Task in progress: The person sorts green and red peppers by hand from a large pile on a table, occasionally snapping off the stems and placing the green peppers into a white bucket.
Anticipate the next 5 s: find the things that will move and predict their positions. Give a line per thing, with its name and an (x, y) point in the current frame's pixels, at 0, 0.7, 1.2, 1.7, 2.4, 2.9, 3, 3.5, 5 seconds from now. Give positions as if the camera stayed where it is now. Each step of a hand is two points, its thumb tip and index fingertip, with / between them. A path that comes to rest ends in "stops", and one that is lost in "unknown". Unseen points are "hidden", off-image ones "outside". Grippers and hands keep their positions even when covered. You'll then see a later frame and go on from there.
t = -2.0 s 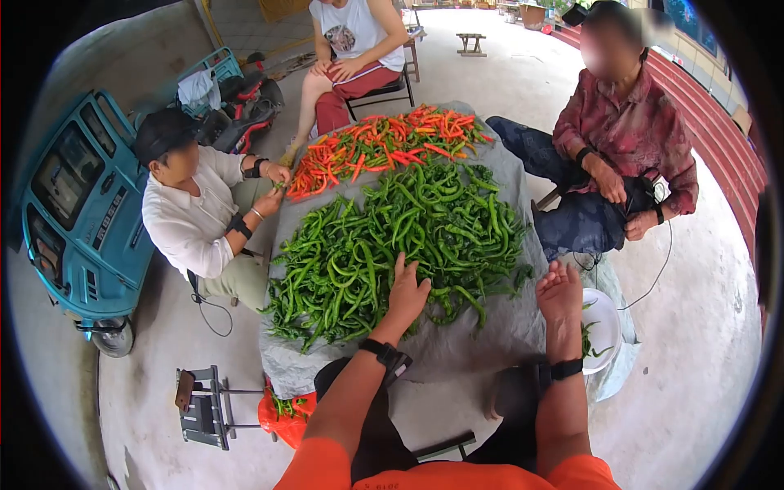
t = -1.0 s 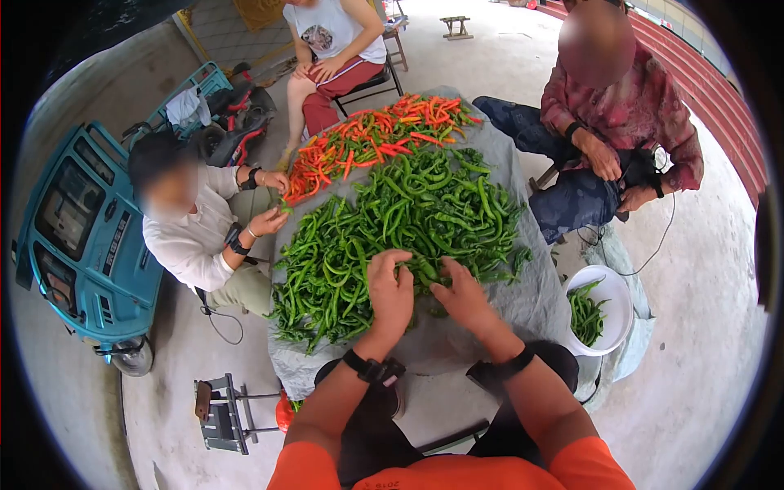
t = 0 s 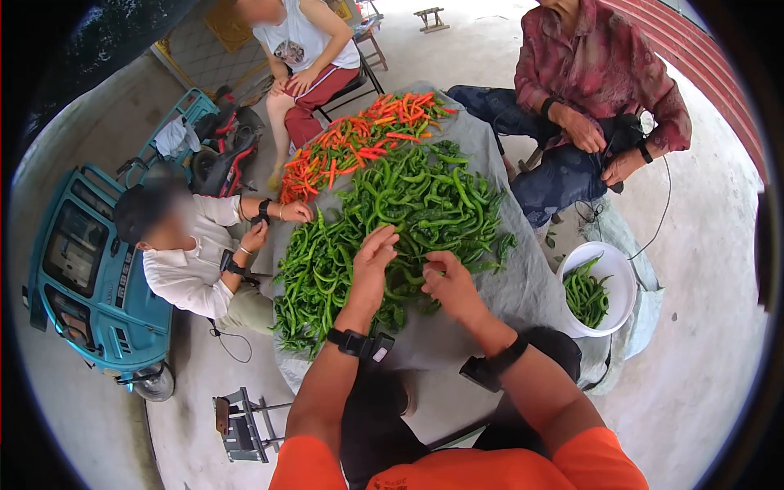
short green pepper: hidden (408, 278) (402, 278) (405, 285) (401, 306) hidden hidden hidden hidden
left hand: (392, 247)/(393, 228) (393, 282)/(389, 282) (390, 288)/(392, 289) (394, 288)/(393, 287) (391, 284)/(390, 281) (335, 282)/(325, 270) (340, 281)/(332, 268) (371, 281)/(363, 277) (323, 277)/(313, 273)
right hand: (426, 272)/(429, 258) (412, 280)/(408, 276) (397, 283)/(394, 279) (411, 279)/(411, 276) (410, 300)/(404, 305) (588, 227)/(571, 219) (589, 231)/(570, 223) (516, 233)/(507, 231) (451, 256)/(446, 254)

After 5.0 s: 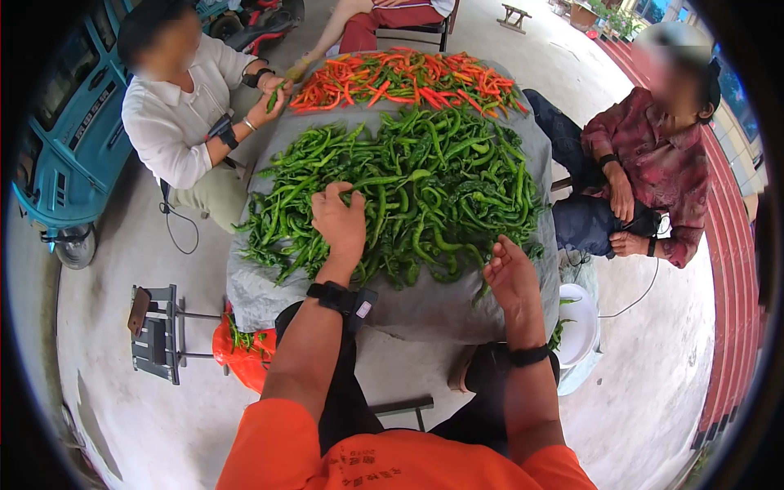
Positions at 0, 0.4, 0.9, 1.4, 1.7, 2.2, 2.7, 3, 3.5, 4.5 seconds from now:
long curved green pepper: (385, 180) (388, 182) (377, 185) (362, 192) stops
small green pepper: hidden hidden hidden hidden hidden (436, 216) (450, 221) (454, 227) (577, 298) hidden
left hand: (354, 195)/(345, 186) (359, 204)/(358, 196) (362, 208)/(364, 202) (370, 208)/(371, 203) (390, 218)/(387, 197) (421, 220)/(423, 205) (439, 221)/(438, 223) (441, 228)/(440, 226) (422, 226)/(423, 220) (407, 226)/(409, 219)
right hand: (509, 242)/(502, 237) (516, 226)/(512, 219) (423, 178)/(424, 158) (412, 191)/(405, 173) (424, 188)/(428, 170) (431, 222)/(431, 210) (455, 223)/(451, 220) (453, 230)/(454, 225) (578, 300)/(586, 297) (468, 155)/(474, 152)

